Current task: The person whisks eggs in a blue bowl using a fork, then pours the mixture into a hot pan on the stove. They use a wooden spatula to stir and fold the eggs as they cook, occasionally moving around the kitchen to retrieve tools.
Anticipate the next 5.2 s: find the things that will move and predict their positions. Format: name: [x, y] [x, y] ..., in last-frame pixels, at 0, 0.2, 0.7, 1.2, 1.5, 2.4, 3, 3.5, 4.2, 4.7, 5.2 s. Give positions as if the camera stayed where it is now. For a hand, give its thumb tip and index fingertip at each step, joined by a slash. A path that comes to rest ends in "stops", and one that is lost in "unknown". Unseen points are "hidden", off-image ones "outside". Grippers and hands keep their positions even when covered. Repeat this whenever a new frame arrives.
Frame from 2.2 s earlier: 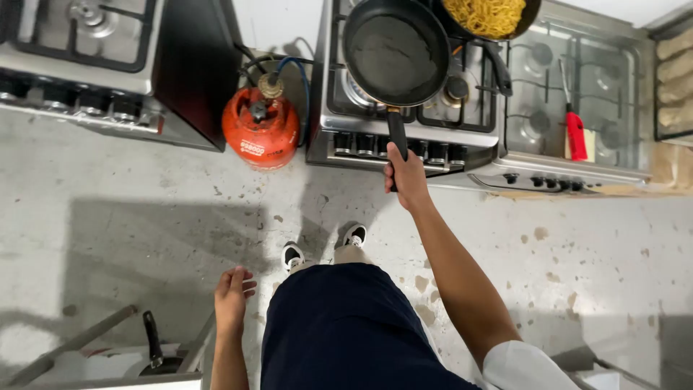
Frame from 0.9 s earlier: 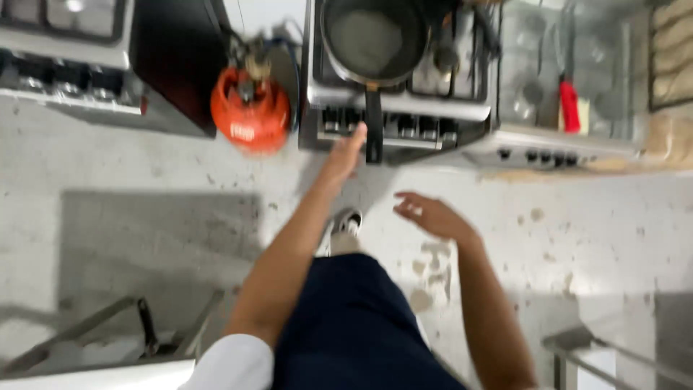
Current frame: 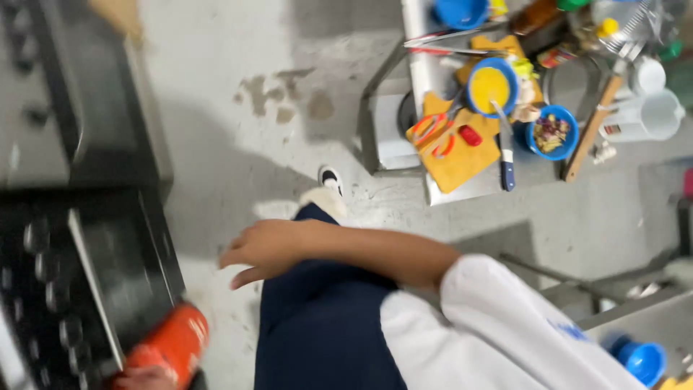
metal fork: [501, 115] [501, 115] [502, 114] [500, 105] [501, 103] [523, 97] [498, 89] [493, 108] [518, 104] [512, 106] [503, 108]
left hand: [127, 360]/[140, 350] [219, 242]/[232, 239] [472, 78]/[457, 80] [487, 71]/[475, 78] [488, 67]/[479, 76] [492, 67]/[488, 66] [487, 70]/[482, 70] [483, 71]/[479, 71] [490, 64]/[487, 65] stops
right hand: [236, 287]/[221, 267] [385, 152]/[381, 144] [515, 117]/[515, 117] [513, 109]/[510, 116] [514, 105]/[511, 113] [544, 103]/[540, 105] [508, 99]/[509, 91] [516, 120]/[506, 111] [530, 113]/[529, 103] [520, 112]/[517, 103] [508, 109]/[509, 108]

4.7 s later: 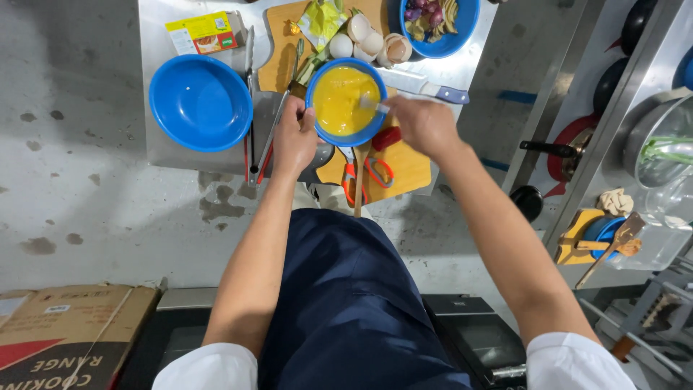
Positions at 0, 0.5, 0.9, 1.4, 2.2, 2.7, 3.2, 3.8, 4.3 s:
blue bowl for beaten eggs: [346, 102] [347, 104] [346, 108] [349, 110] [414, 172] [500, 285] outside outside outside
metal fork: [379, 106] [376, 119] [369, 129] [377, 131] [447, 197] [504, 326] outside outside outside
left hand: [312, 111]/[309, 112] [314, 115]/[310, 116] [311, 112]/[306, 114] [315, 110]/[307, 108] [390, 158]/[382, 160] [495, 265]/[486, 262] [532, 373]/[523, 370] outside outside
right hand: [397, 121]/[384, 114] [386, 135]/[383, 127] [382, 129]/[381, 123] [385, 133]/[384, 127] [440, 215]/[444, 207] [506, 334]/[511, 331] outside outside outside

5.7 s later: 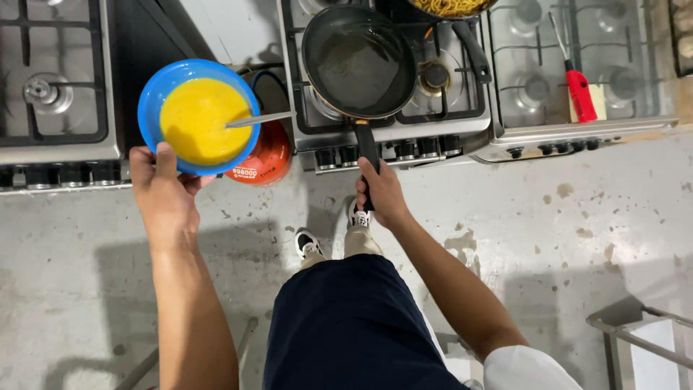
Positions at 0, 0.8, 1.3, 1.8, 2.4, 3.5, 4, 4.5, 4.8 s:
blue bowl for beaten eggs: [199, 117] [208, 112] [272, 88] [324, 55] [328, 34] outside [380, 10] outside outside
metal fork: [260, 119] [266, 114] [324, 98] [359, 60] [376, 27] [415, 27] [382, 63] [399, 49] [409, 29]
left hand: [160, 141]/[163, 147] [169, 135]/[176, 143] [237, 102]/[240, 107] [296, 56]/[295, 64] [304, 35]/[293, 31] [347, 13]/[358, 8] [342, 35]/[354, 22] [352, 23]/[359, 22] [359, 12]/[360, 14]
right hand: [361, 159]/[366, 171] [372, 163]/[378, 172] [375, 157]/[382, 156] [376, 66]/[378, 65] [392, 35]/[395, 32] [432, 64]/[425, 41] [407, 94]/[398, 78] [420, 86]/[414, 60] [416, 75]/[421, 46]

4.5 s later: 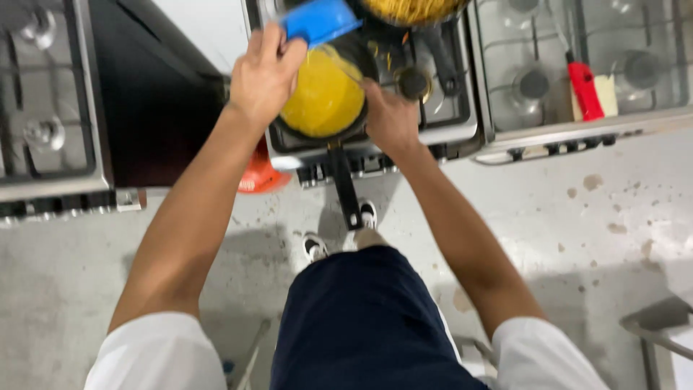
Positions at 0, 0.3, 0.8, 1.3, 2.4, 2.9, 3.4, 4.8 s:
blue bowl for beaten eggs: [318, 22] [315, 6] [305, 17] [297, 9] [316, 21] [314, 50] [309, 50] [308, 55]
metal fork: [349, 69] [356, 49] [334, 57] [345, 62] [357, 59] [355, 96] [349, 48] [339, 95]
left hand: [287, 53]/[290, 53] [287, 44]/[285, 48] [267, 40]/[265, 35] [269, 32]/[267, 33] [265, 44]/[264, 55] [289, 79]/[292, 73] [271, 65]/[273, 55] [278, 74]/[283, 65]
right hand: [376, 105]/[364, 80] [371, 94]/[369, 66] [364, 92]/[353, 76] [360, 96]/[356, 75] [380, 86]/[365, 66] [389, 132]/[378, 112] [383, 84]/[371, 53] [379, 131]/[361, 102]

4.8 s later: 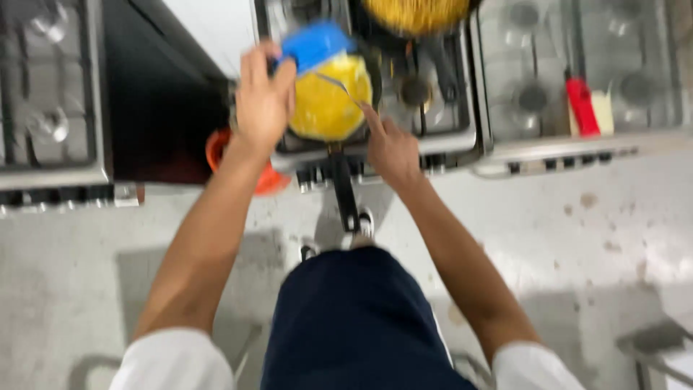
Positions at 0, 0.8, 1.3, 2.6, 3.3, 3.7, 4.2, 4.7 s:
blue bowl for beaten eggs: [314, 47] [321, 17] [317, 45] [335, 6] [310, 19] [333, 31] [343, 13] [355, 20]
metal fork: [343, 89] [362, 47] [353, 88] [379, 18] [388, 95] [376, 59] [346, 78] [382, 46]
left hand: [284, 64]/[289, 54] [280, 36]/[284, 16] [293, 79]/[297, 80] outside [300, 39]/[289, 48] [321, 56]/[304, 62] [329, 30]/[306, 43] [333, 39]/[312, 45]
right hand: [381, 127]/[365, 97] [364, 102]/[360, 61] [384, 136]/[374, 106] [412, 61]/[390, 30] [397, 133]/[390, 104] [399, 105]/[389, 70] [381, 112]/[370, 85] [391, 95]/[380, 69]

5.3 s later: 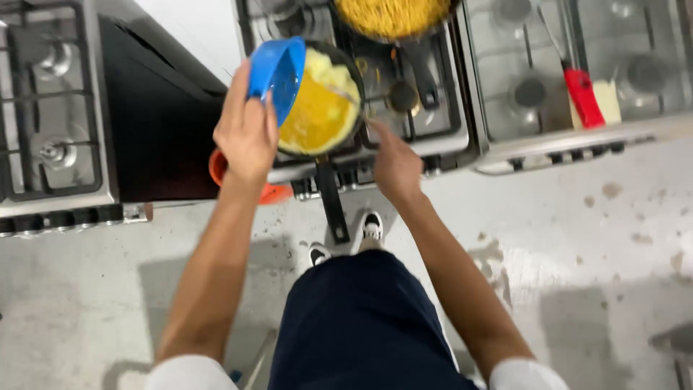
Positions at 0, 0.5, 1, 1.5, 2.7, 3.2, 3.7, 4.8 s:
blue bowl for beaten eggs: [277, 78] [272, 79] [283, 100] [238, 107] [241, 112] [299, 87] [310, 21] [288, 74]
metal fork: [351, 101] [347, 95] [343, 107] [312, 109] [357, 120] [355, 79] [341, 69] [355, 87]
left hand: [271, 91]/[261, 109] [266, 97]/[265, 98] [271, 102]/[264, 109] [215, 121]/[217, 131] [233, 119]/[229, 119] [280, 96]/[272, 101] [293, 60]/[284, 62] [281, 107]/[279, 111]
right hand: [382, 145]/[371, 117] [379, 143]/[371, 119] [380, 145]/[369, 121] [347, 149]/[341, 132] [378, 153]/[369, 127] [378, 117]/[362, 94] [380, 101]/[366, 77] [395, 128]/[386, 109]

